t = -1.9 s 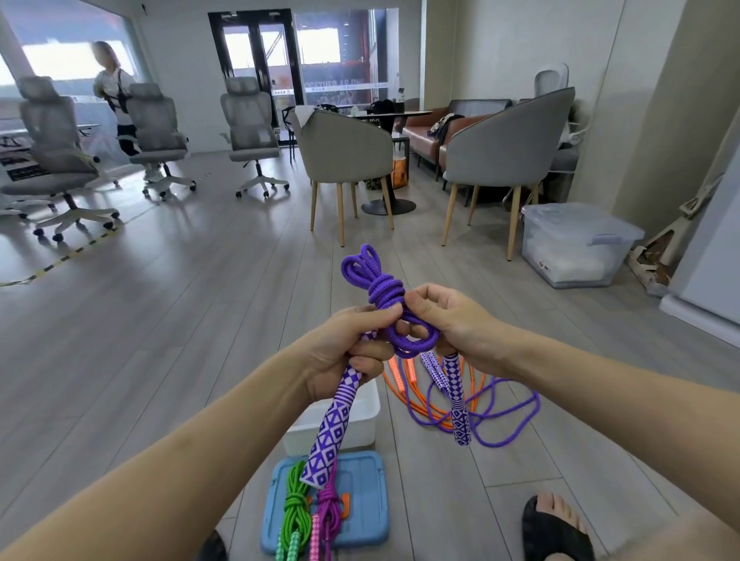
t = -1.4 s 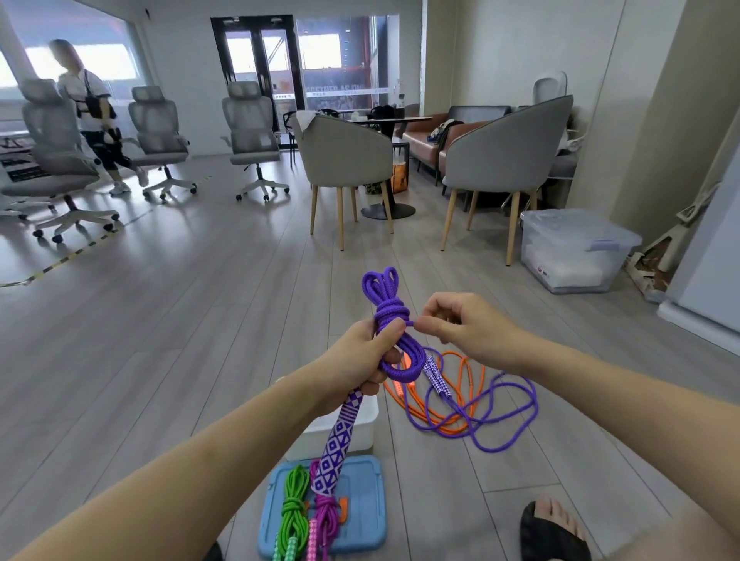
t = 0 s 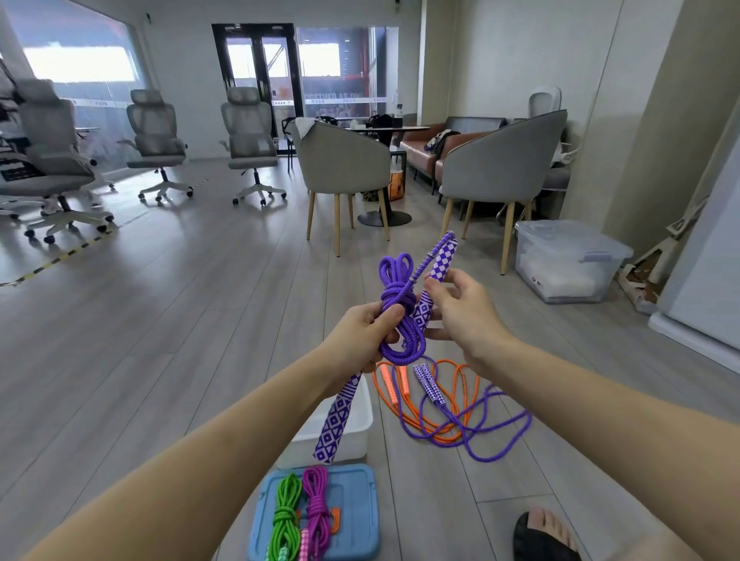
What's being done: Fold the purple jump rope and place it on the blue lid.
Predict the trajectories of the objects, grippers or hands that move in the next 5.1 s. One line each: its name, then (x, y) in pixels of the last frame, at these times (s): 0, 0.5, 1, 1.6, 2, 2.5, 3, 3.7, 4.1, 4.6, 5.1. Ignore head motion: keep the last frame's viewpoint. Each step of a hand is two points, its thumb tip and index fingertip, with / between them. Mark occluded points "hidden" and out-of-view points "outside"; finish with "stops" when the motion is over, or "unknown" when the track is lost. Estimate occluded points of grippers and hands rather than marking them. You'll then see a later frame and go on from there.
purple jump rope with patterned handles: (400, 310) (376, 305) (406, 304) (404, 293) (398, 283) (399, 270) (384, 280) (383, 270) (374, 273) (365, 265) (379, 246)
left hand: (399, 306)/(405, 323) (374, 304)/(382, 319) (398, 298)/(408, 320) (387, 289)/(396, 283) (368, 267)/(383, 259) (378, 260)/(377, 257) (353, 268)/(363, 272) (353, 260)/(368, 259) (342, 255)/(357, 261) (344, 259)/(344, 253) (388, 257)/(374, 229)
right hand: (430, 277)/(423, 278) (440, 278)/(436, 280) (441, 280)/(428, 284) (437, 286)/(425, 291) (429, 280)/(408, 279) (416, 262)/(396, 274) (412, 280)/(392, 284) (411, 262)/(399, 279) (405, 272)/(390, 272) (394, 259)/(384, 261) (420, 240)/(400, 243)

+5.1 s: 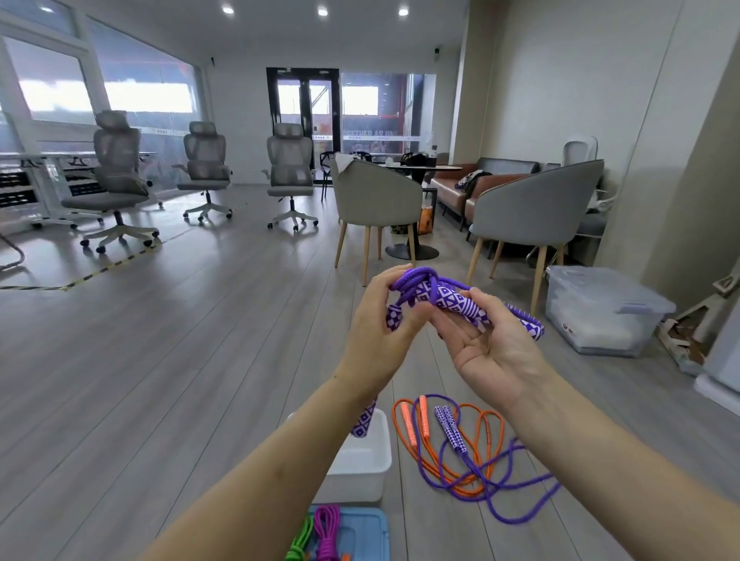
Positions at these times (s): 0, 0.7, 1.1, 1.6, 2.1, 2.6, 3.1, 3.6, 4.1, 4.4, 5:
purple jump rope with patterned handles: (421, 291) (403, 284) (393, 288) (413, 294) (416, 302) (408, 300) (422, 279) (425, 325) (398, 306) (395, 303) (394, 312)
left hand: (430, 303)/(416, 274) (402, 277)/(391, 280) (388, 281)/(378, 290) (412, 288)/(399, 284) (413, 303)/(401, 303) (404, 299)/(384, 301) (396, 278)/(400, 289) (425, 307)/(440, 332) (427, 318)/(408, 293) (417, 302)/(405, 290) (412, 309)/(400, 296)
right hand: (462, 289)/(441, 290) (452, 282)/(429, 292) (432, 295)/(418, 298) (455, 291)/(443, 295) (469, 288)/(448, 295) (460, 294)/(441, 299) (460, 273)/(446, 289) (448, 286)/(428, 303) (442, 304)/(431, 313) (403, 341)/(424, 336) (396, 385)/(399, 375)

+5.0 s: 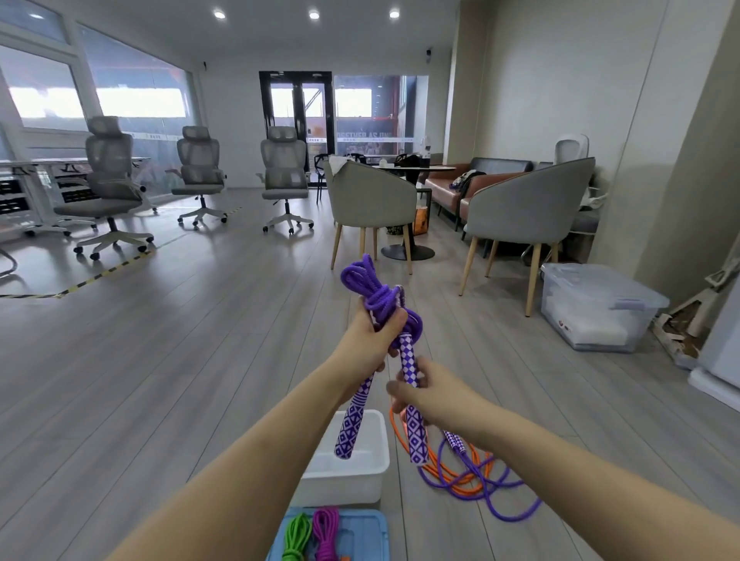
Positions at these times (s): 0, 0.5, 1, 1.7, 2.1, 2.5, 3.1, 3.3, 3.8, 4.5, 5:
purple jump rope with patterned handles: (386, 312) (379, 318) (416, 346) (428, 346) (439, 352) (434, 356) (434, 361) (428, 352) (428, 346) (452, 372) (442, 376)
left hand: (404, 309)/(392, 297) (395, 314)/(380, 302) (433, 350)/(429, 328) (456, 337)/(452, 300) (451, 306)/(456, 293) (449, 325)/(462, 309) (441, 326)/(454, 338) (429, 325)/(442, 332) (431, 329)/(446, 333) (456, 348)/(465, 344) (447, 406)/(443, 409)
right hand: (390, 386)/(393, 376) (439, 390)/(419, 369) (434, 317)/(422, 293) (412, 302)/(405, 310) (436, 287)/(411, 291) (432, 279)/(420, 301) (447, 279)/(426, 302) (448, 291)/(445, 294) (442, 298)/(439, 294) (445, 295)/(442, 306) (436, 342)/(430, 352)

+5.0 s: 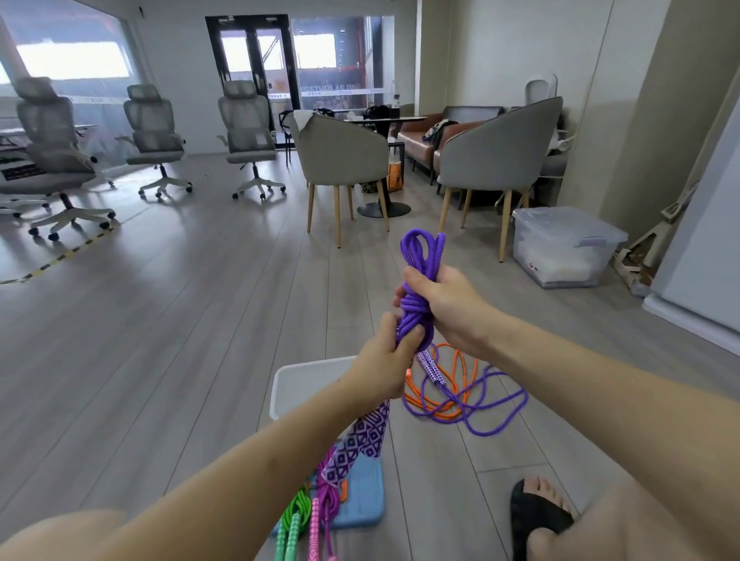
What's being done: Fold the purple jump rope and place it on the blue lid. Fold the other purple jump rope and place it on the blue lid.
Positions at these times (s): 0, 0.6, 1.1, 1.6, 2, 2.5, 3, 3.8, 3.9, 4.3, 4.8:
purple jump rope with patterned handles: (416, 310) (378, 336) (370, 466) (353, 490) (351, 494) (348, 480) stops
purple jump rope with patterned handles: (465, 400) (465, 400) (465, 400) (465, 400) (465, 400) (465, 400) (460, 391) (449, 342) (433, 324) (388, 279) (356, 288)
left hand: (418, 327)/(415, 330) (372, 358)/(369, 363) (367, 526)/(361, 481) (352, 520)/(344, 491) (344, 506)/(344, 498) (392, 414)/(394, 421) (416, 407)/(419, 420) (417, 328)/(427, 338) (391, 313)/(401, 326) (341, 296)/(360, 298) (355, 287)/(368, 288)
right hand: (405, 272)/(401, 282) (360, 298)/(359, 315) (353, 465)/(367, 452) (342, 477)/(351, 474) (352, 484)/(353, 479) (424, 416)/(420, 413) (461, 426)/(468, 426) (447, 315)/(449, 331) (446, 313)/(448, 329) (415, 269)/(405, 270) (370, 281)/(371, 277)

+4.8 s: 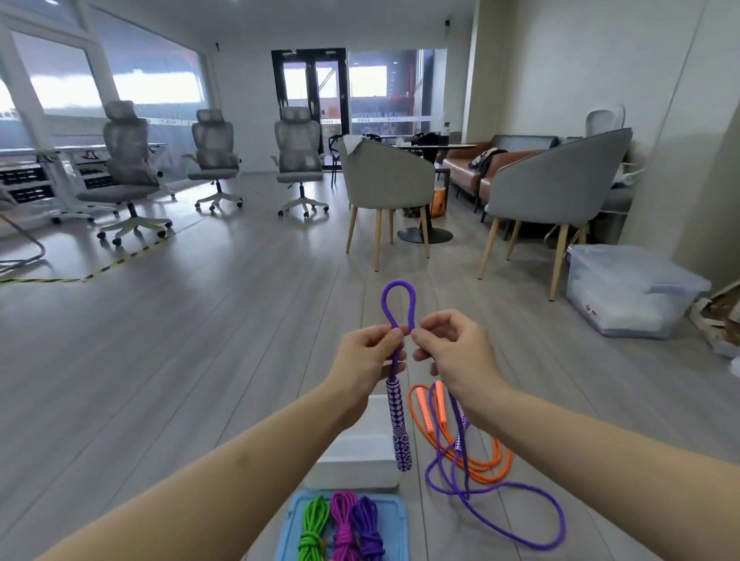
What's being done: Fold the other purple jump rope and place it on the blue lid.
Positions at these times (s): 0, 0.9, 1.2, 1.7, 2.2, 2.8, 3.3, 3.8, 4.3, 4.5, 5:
purple jump rope with patterned handles: (400, 335) (401, 342) (399, 342) (354, 331) (386, 358) (404, 364) (409, 381) (379, 337) (390, 335) (396, 338) (363, 328)
left hand: (399, 334)/(413, 336) (400, 340)/(416, 355) (402, 337)/(419, 341) (348, 304)/(363, 309) (388, 330)/(404, 344) (407, 348)/(423, 364) (420, 373)/(429, 392) (383, 323)/(395, 332) (389, 325)/(407, 330) (400, 328)/(421, 335) (358, 309)/(371, 314)
right hand: (417, 329)/(419, 324) (422, 352)/(407, 328) (417, 349)/(417, 337) (400, 389)/(384, 383) (420, 371)/(414, 364) (433, 361)/(435, 359) (421, 370)/(431, 362) (464, 326)/(469, 354) (416, 327)/(415, 322) (413, 333)/(409, 332) (397, 366)/(390, 363)

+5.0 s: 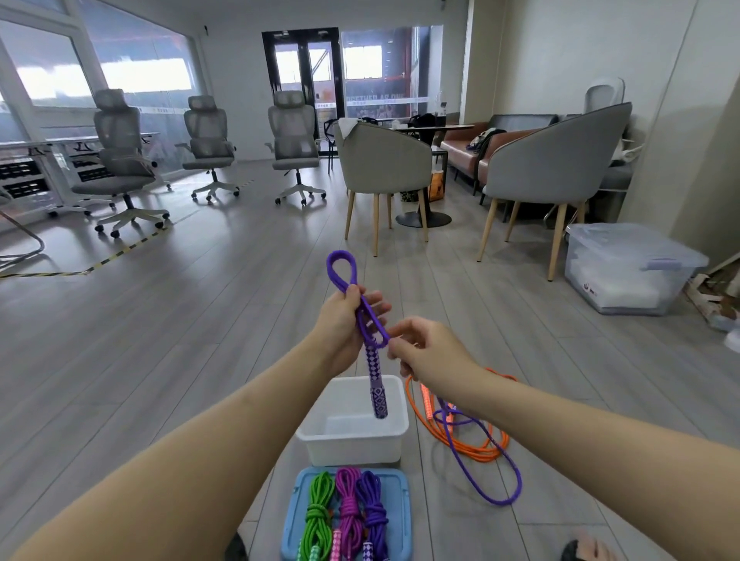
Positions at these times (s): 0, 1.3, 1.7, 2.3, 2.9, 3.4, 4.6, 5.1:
purple jump rope with patterned handles: (361, 307) (397, 344) (371, 328) (395, 328) (337, 306) (378, 333) (372, 320) (396, 316)
left hand: (355, 288)/(368, 292) (412, 328)/(416, 348) (380, 314)/(386, 328) (402, 311)/(415, 331) (326, 273)/(342, 281) (389, 312)/(403, 333) (390, 307)/(392, 316) (400, 299)/(415, 306)
right hand: (394, 341)/(387, 339) (415, 337)/(424, 322) (456, 293)/(462, 309) (414, 312)/(419, 306) (388, 360)/(378, 352) (410, 339)/(406, 329) (454, 293)/(438, 291) (411, 303)/(405, 300)

